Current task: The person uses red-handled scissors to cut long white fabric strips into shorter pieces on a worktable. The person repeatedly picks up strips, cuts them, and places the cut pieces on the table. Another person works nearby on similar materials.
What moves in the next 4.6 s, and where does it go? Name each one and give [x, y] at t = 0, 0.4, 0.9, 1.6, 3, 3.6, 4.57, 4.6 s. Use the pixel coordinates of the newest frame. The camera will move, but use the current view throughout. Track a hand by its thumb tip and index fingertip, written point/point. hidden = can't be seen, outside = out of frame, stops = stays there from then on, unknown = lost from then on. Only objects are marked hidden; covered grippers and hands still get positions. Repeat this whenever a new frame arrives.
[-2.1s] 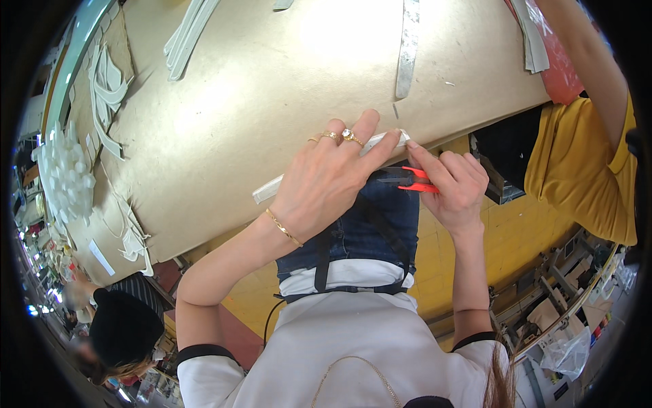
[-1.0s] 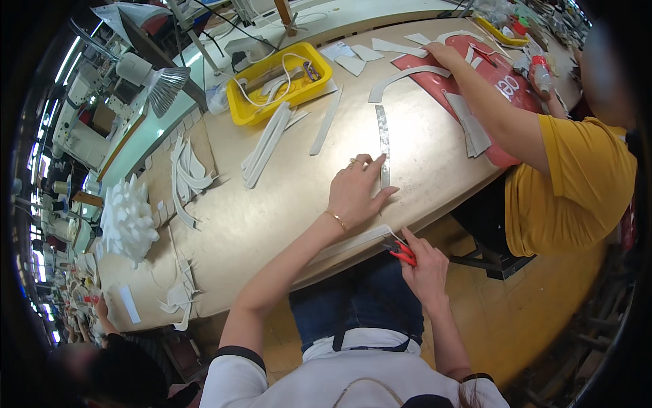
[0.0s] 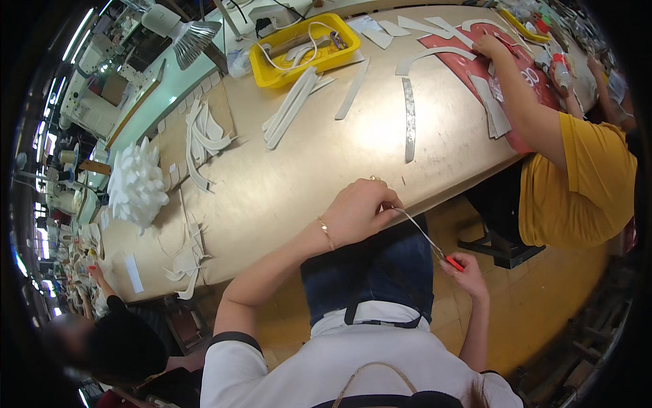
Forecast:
red-handled thread snips: [451, 261] [544, 264] [457, 185] [347, 166] [359, 197] [353, 198] [385, 208] [384, 208]
white fabric strip: [391, 207] [394, 251] [350, 199] [367, 206] [356, 208] [355, 210] [372, 218] [372, 218]
thin white tape: [419, 226] [458, 232] [396, 181] [422, 189] hidden hidden [354, 207] [354, 208]
left hand: [394, 212]/[397, 208] [377, 222]/[382, 214] [297, 194]/[286, 176] [320, 203]/[320, 190] [325, 220]/[325, 203] [324, 223]/[329, 201] [319, 226]/[324, 202] [319, 226]/[324, 201]
right hand: [442, 264]/[444, 267] [530, 259]/[530, 260] [467, 193]/[465, 182] [341, 176]/[353, 169] [347, 199]/[362, 209] [346, 203]/[359, 208] [374, 212]/[387, 216] [374, 211]/[387, 216]

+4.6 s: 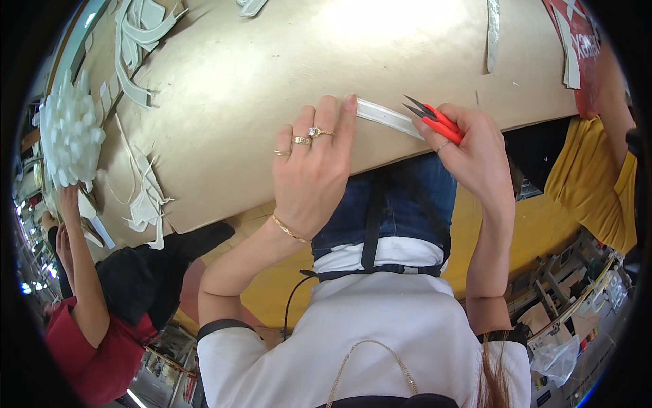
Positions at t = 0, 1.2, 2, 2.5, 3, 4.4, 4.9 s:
red-handled thread snips: [437, 121] [489, 148] [520, 173] [487, 137] [408, 111] [481, 193] [405, 105]
white fabric strip: [405, 124] [408, 123] [354, 110] [354, 105] stops
thin white tape: [392, 112] [437, 129] [466, 143] [441, 129] [380, 111] [430, 146] [374, 104]
left hand: [333, 135]/[345, 97] [398, 162]/[402, 109] [339, 117]/[346, 97] [356, 141]/[344, 107] [365, 147]/[365, 113] [353, 143]/[383, 104] [361, 144]/[367, 110]
right hand: [424, 123]/[436, 131] [474, 149]/[486, 159] [495, 173]/[505, 166] [465, 136]/[476, 120] [418, 122]/[413, 102] [471, 190]/[473, 167] [375, 112]/[396, 132]

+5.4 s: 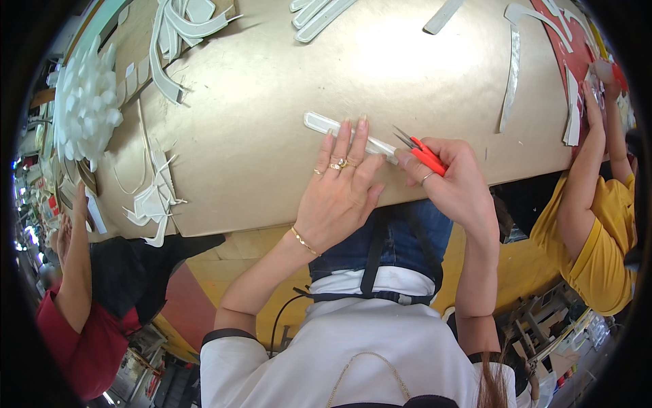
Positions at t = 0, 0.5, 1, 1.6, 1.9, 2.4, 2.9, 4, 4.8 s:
red-handled thread snips: [424, 154] [473, 181] [467, 187] [470, 185] [467, 185] [464, 183] [459, 181] [471, 76] [458, 132]
thin white tape: [408, 156] [420, 162] [428, 168] [430, 171] [431, 171] [431, 172] [438, 176] [429, 73] [439, 96]
left hand: [376, 186]/[379, 149] [373, 183]/[368, 135] [366, 181]/[369, 138] [358, 183]/[396, 151] [362, 186]/[397, 152] [371, 187]/[409, 162] [383, 187]/[428, 168] [413, 81]/[416, 86] [427, 96]/[429, 101]
right hand: [402, 159]/[417, 173] [455, 180]/[458, 189] [455, 186]/[462, 198] [453, 186]/[463, 200] [453, 186]/[464, 201] [452, 186]/[458, 192] [450, 186]/[460, 191] [453, 76]/[460, 64] [447, 125]/[454, 107]

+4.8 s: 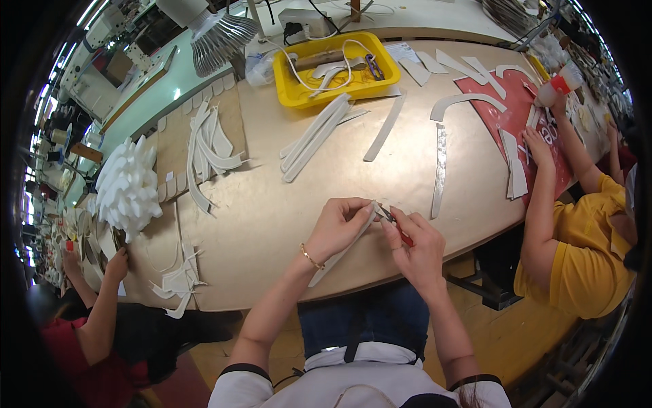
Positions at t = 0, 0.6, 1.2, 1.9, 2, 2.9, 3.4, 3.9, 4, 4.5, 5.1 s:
red-handled thread snips: [397, 227] [395, 225] [391, 219] [420, 208] [422, 206] [457, 196] [436, 241] [447, 272] [443, 276] [446, 292] [478, 267]
white fabric strip: [343, 248] [343, 250] [346, 249] [338, 252] [334, 239] [313, 131] stops
thin white tape: [381, 205] hidden hidden hidden hidden hidden [413, 236] [422, 263] [418, 266] [426, 278] [461, 256]
left hand: [373, 207]/[378, 210] [369, 210]/[376, 211] [373, 211]/[379, 212] [367, 199]/[371, 205] [355, 190]/[361, 198] [408, 215]/[407, 209] [404, 233]/[405, 227] [383, 247]/[385, 240] [406, 269]/[412, 262] [425, 271]/[426, 271] [434, 235]/[437, 220]
right hand: [386, 225]/[392, 210] [383, 221]/[387, 210] [385, 217]/[388, 206] [400, 201]/[410, 194] [403, 199]/[413, 194] [448, 189]/[443, 194] [415, 244]/[415, 242] [427, 278]/[423, 277] [425, 282]/[423, 281] [426, 296]/[425, 293] [458, 266]/[455, 266]

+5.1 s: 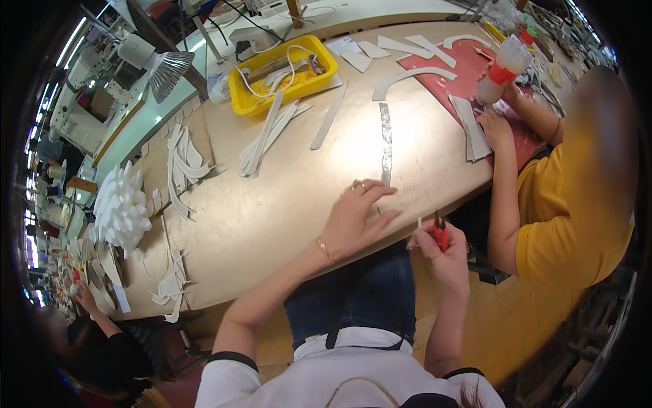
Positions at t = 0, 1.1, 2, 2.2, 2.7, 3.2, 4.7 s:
red-handled thread snips: [440, 234] [429, 248] [378, 238] [354, 250] [410, 215] [338, 258] [314, 226]
white fabric strip: [329, 116] [320, 175] [263, 227] [265, 230] [327, 222] [306, 223] [278, 232]
thin white tape: [420, 224] [406, 238] [363, 230] [373, 233] [397, 240] [316, 268] [298, 235]
left hand: [389, 208]/[390, 193] [333, 239]/[329, 230] [323, 243]/[313, 241] [328, 251]/[319, 249] [298, 240]/[292, 230] [318, 271]/[305, 245] [298, 259]/[292, 243]
right hand: [417, 234]/[416, 236] [405, 248]/[405, 250] [362, 242]/[359, 235] [349, 258]/[345, 250] [402, 217]/[405, 211] [331, 267]/[330, 258] [307, 235]/[315, 235]

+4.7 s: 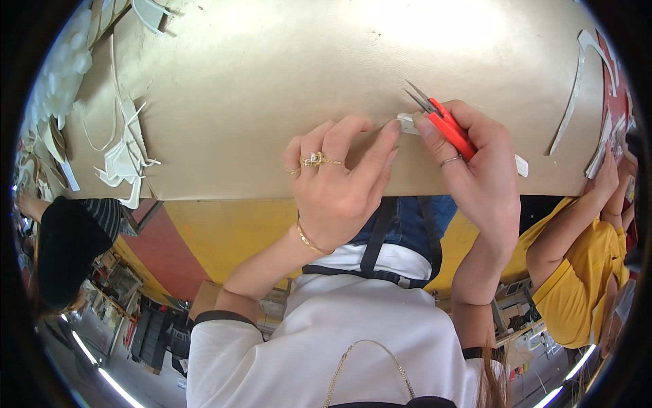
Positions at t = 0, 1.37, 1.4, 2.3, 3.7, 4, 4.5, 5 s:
red-handled thread snips: [444, 122] [473, 136] [473, 136] [461, 126] [512, 155] [506, 151] stops
white fabric strip: [410, 123] [431, 132] [432, 131] [414, 123] [448, 133] [449, 134] [446, 132] [436, 129]
thin white tape: [405, 117] [423, 122] [424, 122] [416, 116] [465, 133] stops
left hand: [381, 153]/[393, 130] [372, 143]/[393, 121] [372, 144]/[392, 123] [417, 167]/[428, 120] [428, 184]/[433, 128] [445, 182]/[432, 120] [445, 180]/[435, 120] [442, 176]/[454, 128]
right hand: [427, 131]/[435, 135] [451, 131]/[463, 142] [451, 132]/[462, 143] [447, 131]/[458, 136] [496, 147]/[500, 159] [493, 146]/[501, 162] [490, 148]/[500, 156] [491, 150]/[500, 154]

